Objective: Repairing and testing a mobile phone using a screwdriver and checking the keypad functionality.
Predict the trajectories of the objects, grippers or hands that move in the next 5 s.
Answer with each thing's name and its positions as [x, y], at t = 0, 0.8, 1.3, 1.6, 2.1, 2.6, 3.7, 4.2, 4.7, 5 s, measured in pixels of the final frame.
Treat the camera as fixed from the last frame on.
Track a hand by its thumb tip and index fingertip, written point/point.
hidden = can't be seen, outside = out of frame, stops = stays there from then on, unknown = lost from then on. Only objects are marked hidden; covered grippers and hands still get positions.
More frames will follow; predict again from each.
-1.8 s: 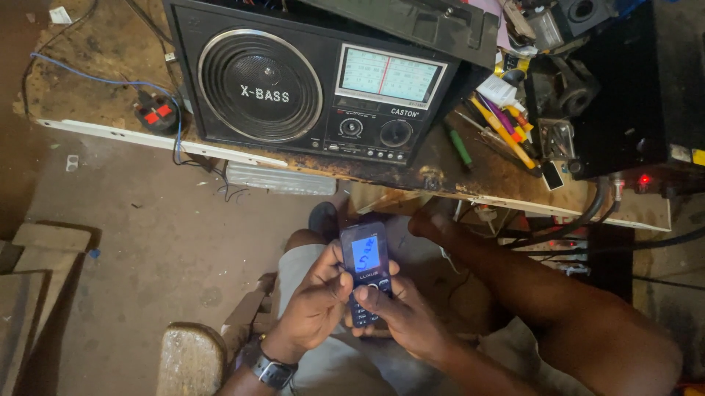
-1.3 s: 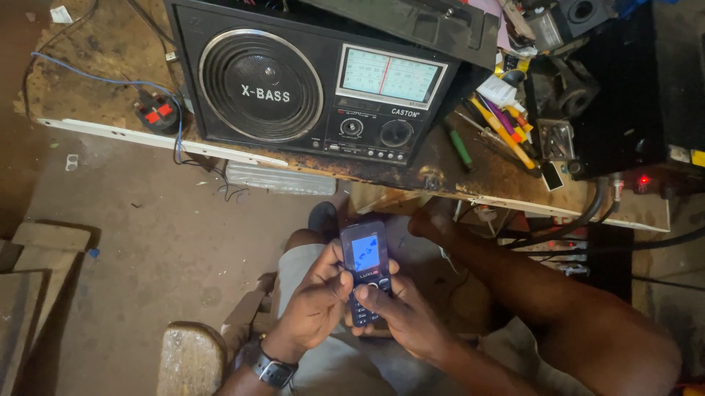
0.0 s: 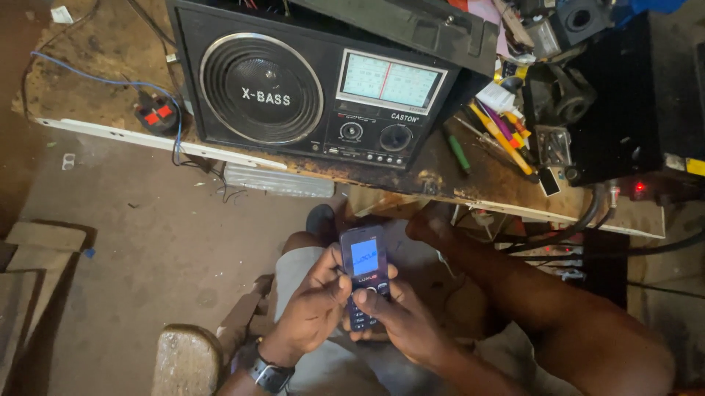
left hand: [347, 279]/[363, 269] [347, 282]/[359, 274] [346, 283]/[363, 269] [347, 281]/[366, 264] [345, 282]/[360, 271] [342, 281]/[362, 248] [342, 281]/[359, 263] [345, 283]/[352, 276] [343, 279]/[366, 258] [343, 281]/[360, 261]
right hand: [357, 291]/[346, 291] [358, 293]/[344, 292] [358, 293]/[341, 296] [357, 293]/[344, 303] [357, 293]/[347, 288] [358, 304]/[345, 304] [373, 287]/[347, 300] [354, 315]/[348, 303] [352, 311]/[349, 307] [364, 304]/[349, 299]

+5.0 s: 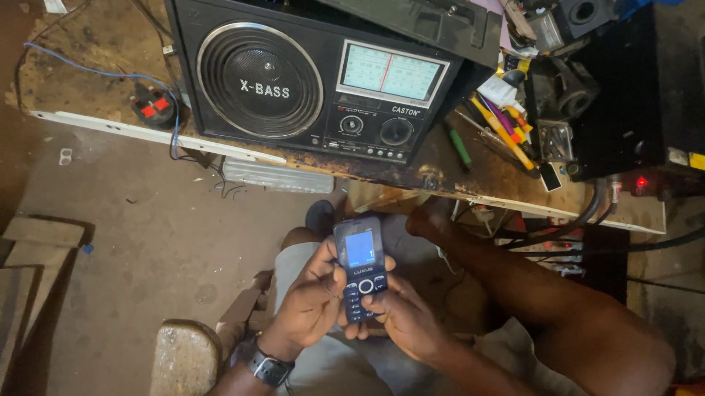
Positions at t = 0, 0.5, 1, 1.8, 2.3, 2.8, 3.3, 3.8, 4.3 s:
right hand: [364, 300]/[349, 294] [371, 299]/[346, 292] [354, 312]/[347, 298] [368, 305]/[341, 299] [359, 313]/[345, 293] [355, 316]/[345, 298] [365, 317]/[336, 309] [348, 326]/[343, 307] [360, 324]/[338, 294]

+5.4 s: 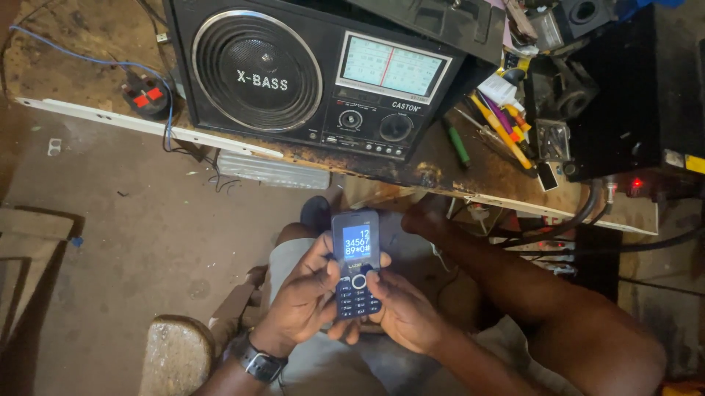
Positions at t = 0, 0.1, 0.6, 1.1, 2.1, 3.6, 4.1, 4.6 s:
black keypad mobile phone: [357, 265] [357, 264] [358, 265] [358, 265] [360, 267] [333, 256] [334, 258] [337, 267]
left hand: [337, 267]/[359, 249] [336, 267]/[357, 253] [338, 269]/[356, 253] [336, 269]/[356, 251] [335, 269]/[354, 258] [314, 240]/[361, 223] [310, 241]/[363, 226] [340, 247]/[372, 245]
right hand: [372, 278]/[336, 285] [372, 277]/[337, 282] [370, 278]/[334, 288] [369, 287]/[340, 287] [369, 285]/[339, 291] [336, 313]/[355, 246] [347, 300]/[358, 249] [347, 299]/[342, 291]

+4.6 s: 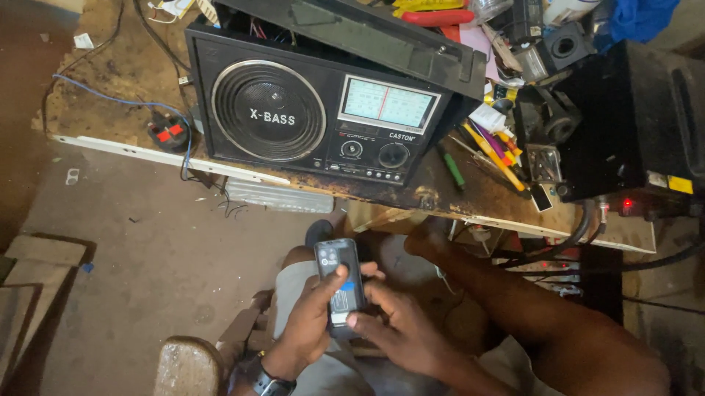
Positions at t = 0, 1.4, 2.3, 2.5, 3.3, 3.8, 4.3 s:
black keypad mobile phone: [342, 287] [380, 268] [689, 126] [690, 129] [700, 127] stops
left hand: [344, 267]/[374, 266] [336, 277]/[360, 260] [353, 276]/[381, 277] [355, 277]/[382, 278] [359, 280]/[382, 278] stops
right hand: [351, 317]/[347, 310] [395, 277]/[387, 274] [704, 125]/[704, 121] outside outside outside outside

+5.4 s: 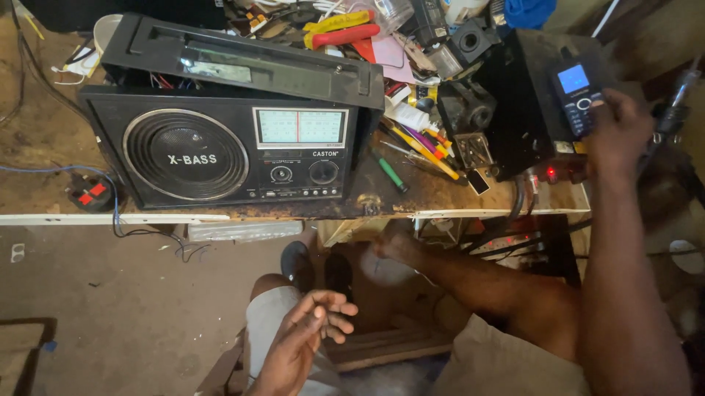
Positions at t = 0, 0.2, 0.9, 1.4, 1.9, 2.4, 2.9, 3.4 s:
black keypad mobile phone: [578, 97] [570, 93] [566, 91] [564, 84] [564, 84] [558, 82] hidden hidden
left hand: [318, 304]/[343, 297] [317, 303]/[343, 296] [321, 304]/[345, 298] [322, 304]/[346, 299] [322, 305]/[346, 300] [320, 301]/[343, 296] [317, 301]/[333, 295] [311, 295]/[328, 292]
right hand: [596, 103]/[600, 91] [587, 100]/[592, 88] [555, 110]/[578, 94] [560, 100]/[572, 91] [558, 97]/[572, 95] [534, 105]/[531, 103] [374, 179]/[384, 178] [374, 182]/[382, 177]

